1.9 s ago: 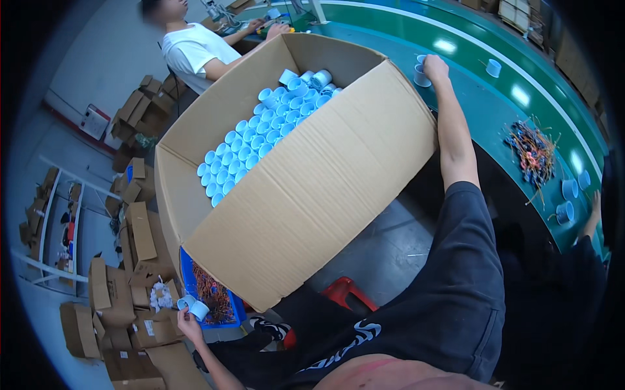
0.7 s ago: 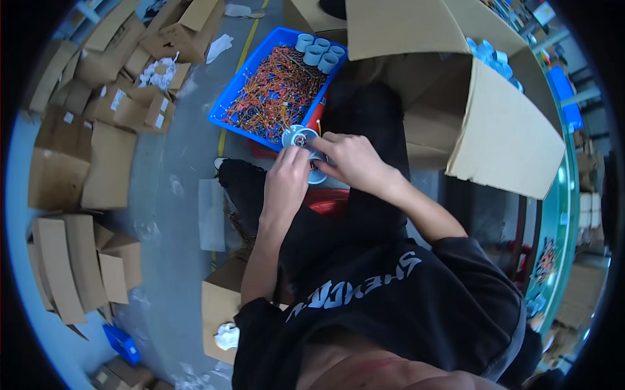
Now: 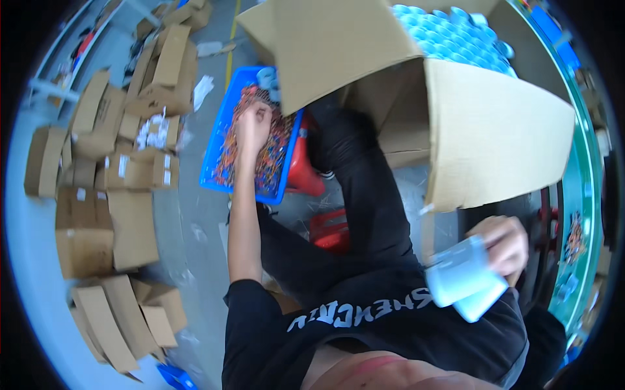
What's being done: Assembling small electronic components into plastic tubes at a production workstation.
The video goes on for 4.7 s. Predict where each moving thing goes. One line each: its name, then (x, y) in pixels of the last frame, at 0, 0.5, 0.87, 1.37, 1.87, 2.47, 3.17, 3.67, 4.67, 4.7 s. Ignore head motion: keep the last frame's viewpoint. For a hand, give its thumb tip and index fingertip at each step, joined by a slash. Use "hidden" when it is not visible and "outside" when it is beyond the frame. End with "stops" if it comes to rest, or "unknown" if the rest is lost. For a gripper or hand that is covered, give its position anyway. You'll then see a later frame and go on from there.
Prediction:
pair of light blue plastic tubes: (465, 278) (574, 166) (557, 122) (554, 114) hidden hidden hidden (561, 118) hidden hidden
pair of light blue plastic tubes: hidden hidden hidden hidden hidden (297, 94) (359, 276) (566, 166) (579, 153) (579, 153)
pair of light blue plastic tubes: hidden hidden hidden hidden hidden (272, 90) (261, 161) (246, 181) (515, 229) (517, 235)
left hand: (263, 109)/(260, 109) (440, 56)/(438, 44) (460, 51)/(459, 37) (454, 48)/(450, 29) (234, 91)/(233, 86) (279, 83)/(281, 82) (253, 168)/(252, 161) (227, 186)/(225, 180) (384, 198)/(396, 185) (393, 202)/(405, 189)
right hand: (484, 266)/(477, 265) (580, 168)/(580, 168) (561, 123)/(560, 122) (558, 116)/(557, 119) (387, 285)/(390, 283) (304, 90)/(309, 85) (374, 269)/(364, 266) (576, 165)/(574, 164) (421, 265)/(433, 249) (425, 252)/(436, 234)

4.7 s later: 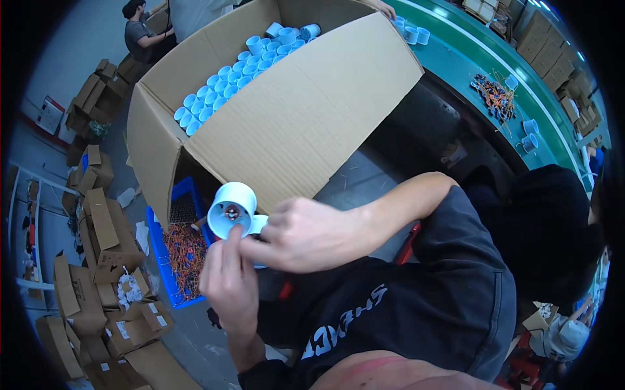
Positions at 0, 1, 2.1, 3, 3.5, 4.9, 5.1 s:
pair of light blue plastic tubes: (237, 215) (432, 53) hidden hidden hidden hidden hidden
light blue plastic tube: (153, 216) (153, 216) (153, 216) (174, 268) (392, 40) hidden hidden
left hand: (234, 244)/(228, 232) (190, 268)/(192, 265) (194, 283)/(195, 281) (188, 292)/(181, 280) (269, 282)/(271, 280) (232, 327)/(230, 324) (228, 321)/(226, 318)
right hand: (271, 262)/(260, 246) (437, 46)/(437, 48) (424, 36)/(429, 40) (219, 287)/(200, 277) (391, 59)/(398, 41) (371, 13)/(372, 17) (408, 31)/(406, 34)

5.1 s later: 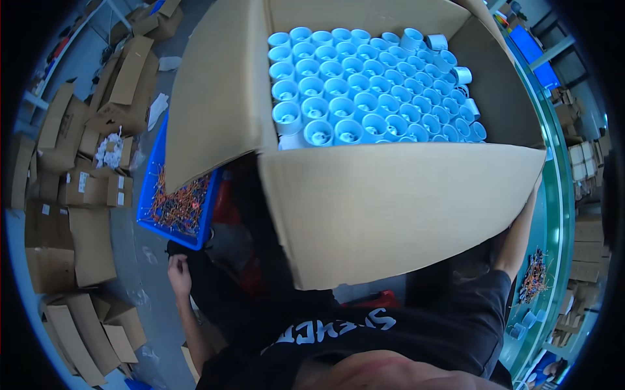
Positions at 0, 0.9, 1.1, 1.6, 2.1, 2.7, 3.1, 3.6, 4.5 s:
light blue plastic tube: hidden hidden hidden hidden (295, 308) (190, 149) (185, 150) (178, 154) (144, 153)
light blue plastic tube: hidden hidden hidden hidden (208, 305) (159, 144) stops
left hand: (183, 263)/(184, 259) (193, 227)/(195, 227) (196, 222)/(199, 223) (199, 216)/(201, 216) (180, 173)/(180, 170) (182, 183)/(179, 179) (185, 183)/(185, 181) (167, 163)/(167, 163) (154, 156)/(135, 144)
right hand: (536, 160)/(531, 158) (469, 138)/(457, 138) (438, 125)/(428, 123) (314, 49)/(313, 45) (298, 282)/(289, 250) (187, 135)/(184, 132) (184, 133)/(182, 124) (161, 153)/(164, 155) (141, 118)/(143, 121)

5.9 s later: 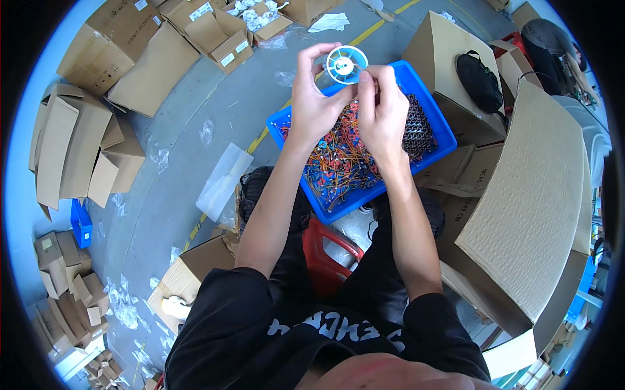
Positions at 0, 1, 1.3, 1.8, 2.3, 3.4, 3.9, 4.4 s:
light blue plastic tube: (346, 64) (344, 74) (342, 74) (331, 71) (346, 76) (323, 82) (322, 86) (321, 89)
small electronic component with orange wire: (357, 72) (369, 86) (378, 84) (363, 81) hidden (336, 83) (332, 87) (322, 88)
left hand: (360, 85)/(334, 47) (351, 95)/(346, 54) (350, 89)/(327, 43) (294, 60)/(323, 44) (308, 64)/(333, 45) (310, 68)/(333, 56) (313, 75)/(333, 67) (309, 74)/(333, 69)
right hand: (362, 76)/(365, 76) (363, 83)/(371, 85) (362, 81)/(364, 82) (356, 84)/(353, 69) (363, 81)/(368, 76) (339, 96)/(351, 87) (335, 98)/(344, 90) (340, 102)/(351, 80)

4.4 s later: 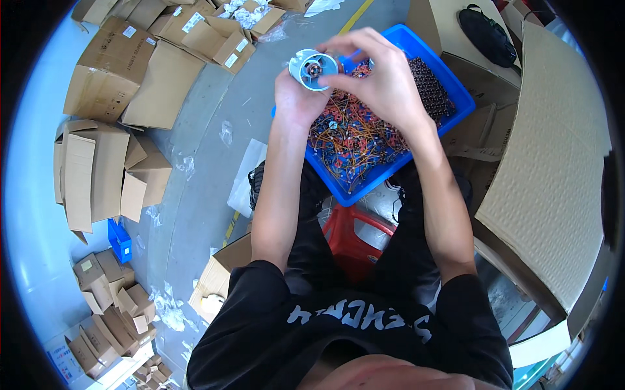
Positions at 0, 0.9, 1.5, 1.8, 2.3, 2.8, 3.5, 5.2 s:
light blue plastic tube: (313, 70) (335, 72) (344, 72) (343, 75) (363, 83) stops
light blue plastic tube: hidden hidden hidden hidden (376, 60) (376, 60) (359, 77) (292, 36)
small electronic component with orange wire: (313, 69) (334, 71) (339, 72) (342, 73) hidden hidden hidden hidden
small electronic component with orange wire: hidden hidden hidden hidden hidden hidden (325, 39) (321, 62)
left hand: (296, 58)/(319, 48) (348, 68)/(334, 45) (353, 69)/(342, 43) (350, 66)/(345, 49) (358, 72)/(353, 66) (362, 106)/(362, 99) (319, 32)/(333, 36) (260, 36)/(282, 15)
right hand: (328, 79)/(334, 54) (345, 87)/(341, 53) (353, 84)/(353, 52) (359, 82)/(361, 55) (389, 80)/(388, 60) (376, 76)/(380, 63) (354, 64)/(366, 51) (315, 73)/(332, 60)

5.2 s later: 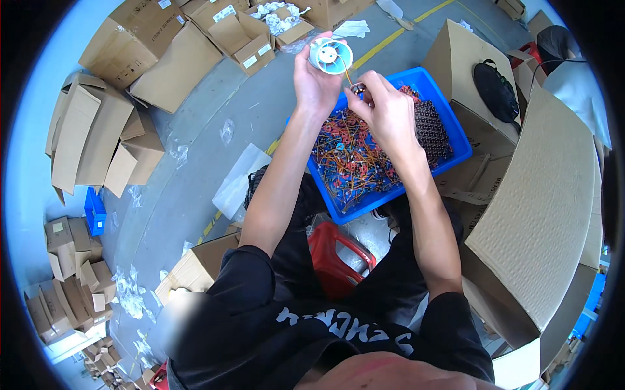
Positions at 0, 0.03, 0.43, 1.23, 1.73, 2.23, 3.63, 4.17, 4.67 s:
light blue plastic tube: (331, 56) (331, 55) (354, 66) (352, 74) (347, 75) (350, 77) (365, 85) (361, 86) (385, 94)
small electronic component with orange wire: (355, 87) (356, 86) (369, 77) (365, 78) (358, 79) (359, 78) (365, 85) hidden hidden
left hand: (304, 46)/(329, 33) (305, 46)/(329, 34) (326, 49)/(361, 42) (340, 59)/(367, 57) (331, 56)/(359, 56) (336, 59)/(368, 63) (346, 59)/(375, 66) (343, 55)/(365, 61) (369, 80)/(371, 78)
right hand: (348, 95)/(366, 88) (348, 95)/(366, 88) (361, 84)/(371, 74) (361, 84)/(373, 76) (358, 90)/(370, 83) (359, 87)/(367, 81) (367, 88)/(375, 68) (360, 92)/(370, 69) (377, 102)/(386, 78)

